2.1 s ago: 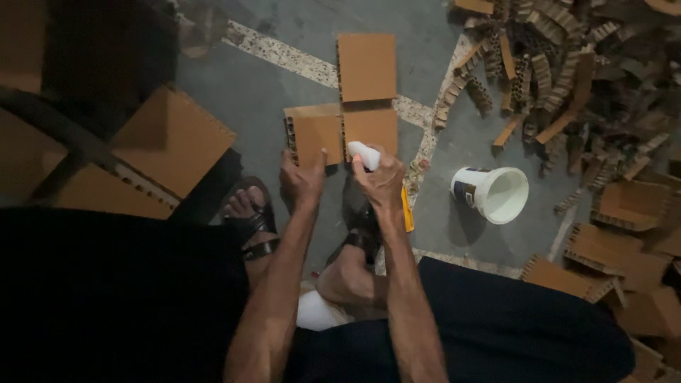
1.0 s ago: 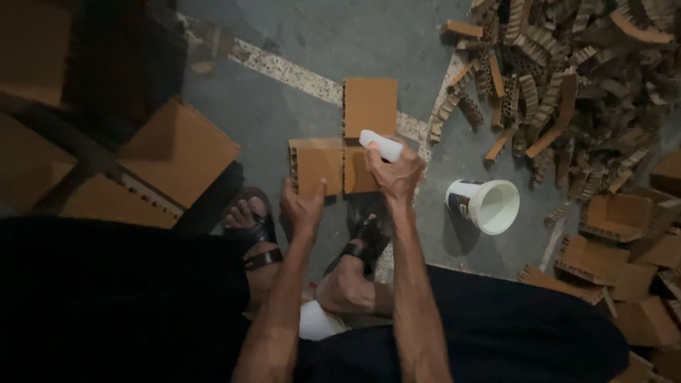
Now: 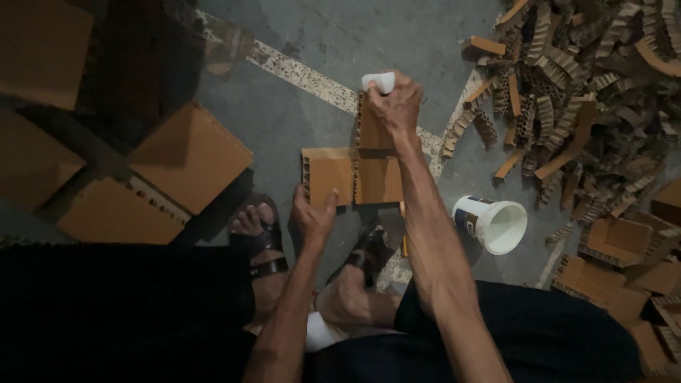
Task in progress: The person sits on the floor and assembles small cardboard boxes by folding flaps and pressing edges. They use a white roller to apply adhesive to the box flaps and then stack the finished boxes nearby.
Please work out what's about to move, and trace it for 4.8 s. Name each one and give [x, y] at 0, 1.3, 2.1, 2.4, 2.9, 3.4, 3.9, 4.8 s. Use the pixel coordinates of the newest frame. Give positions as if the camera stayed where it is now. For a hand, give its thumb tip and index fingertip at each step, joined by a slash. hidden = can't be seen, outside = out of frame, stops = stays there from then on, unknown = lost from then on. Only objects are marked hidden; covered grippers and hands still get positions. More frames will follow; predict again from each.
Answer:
white foam glue roller: [379, 83] [394, 169] [378, 128] [387, 174] [375, 136] [391, 157] [431, 186] [440, 187]
L-shaped three-panel honeycomb cardboard piece: [364, 157] [342, 131] [337, 132] [339, 132] [338, 130] [338, 130] [344, 127] [408, 58]
left hand: [333, 191]/[315, 186] [340, 193]/[351, 168] [336, 191]/[347, 170] [338, 188]/[347, 169] [337, 189]/[347, 169] [336, 190]/[347, 168] [338, 193]/[341, 165] [375, 102]/[381, 52]
right hand: [375, 85]/[377, 81] [386, 169]/[395, 160] [372, 127]/[373, 123] [380, 176]/[388, 172] [369, 141]/[376, 131] [385, 161]/[394, 153] [426, 186]/[426, 183] [438, 183]/[439, 178]

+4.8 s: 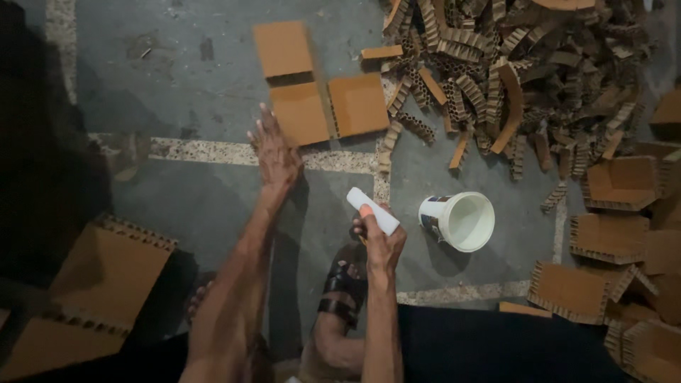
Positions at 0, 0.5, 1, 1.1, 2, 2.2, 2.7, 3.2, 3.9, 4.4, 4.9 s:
white foam glue roller: [372, 211] [376, 205] [372, 211] [373, 209] [501, 233] [494, 227] [483, 216] [469, 240] [338, 271] [333, 247] [332, 223]
L-shaped three-panel honeycomb cardboard piece: [315, 90] [352, 85] stops
L-shaped three-panel honeycomb cardboard piece: [64, 317] [64, 317] [64, 317] [64, 317] [246, 247] [284, 229] [269, 224] [295, 219] [276, 227] stops
left hand: [290, 148]/[267, 106] [318, 144]/[292, 94] [116, 198]/[106, 184] [100, 211]/[95, 211] [288, 245]/[262, 189] [323, 240]/[337, 197] [256, 232]/[214, 208] [264, 216]/[255, 227] [236, 222]/[240, 202] [238, 224]/[246, 203] [238, 221]/[250, 206]
right hand: [366, 209]/[372, 201] [368, 204]/[370, 198] [365, 211]/[365, 203] [366, 209]/[366, 202] [495, 234]/[504, 235] [489, 226]/[504, 229] [480, 212]/[491, 221] [486, 232]/[476, 236] [338, 276]/[346, 264] [327, 250]/[330, 238] [333, 227]/[337, 214]

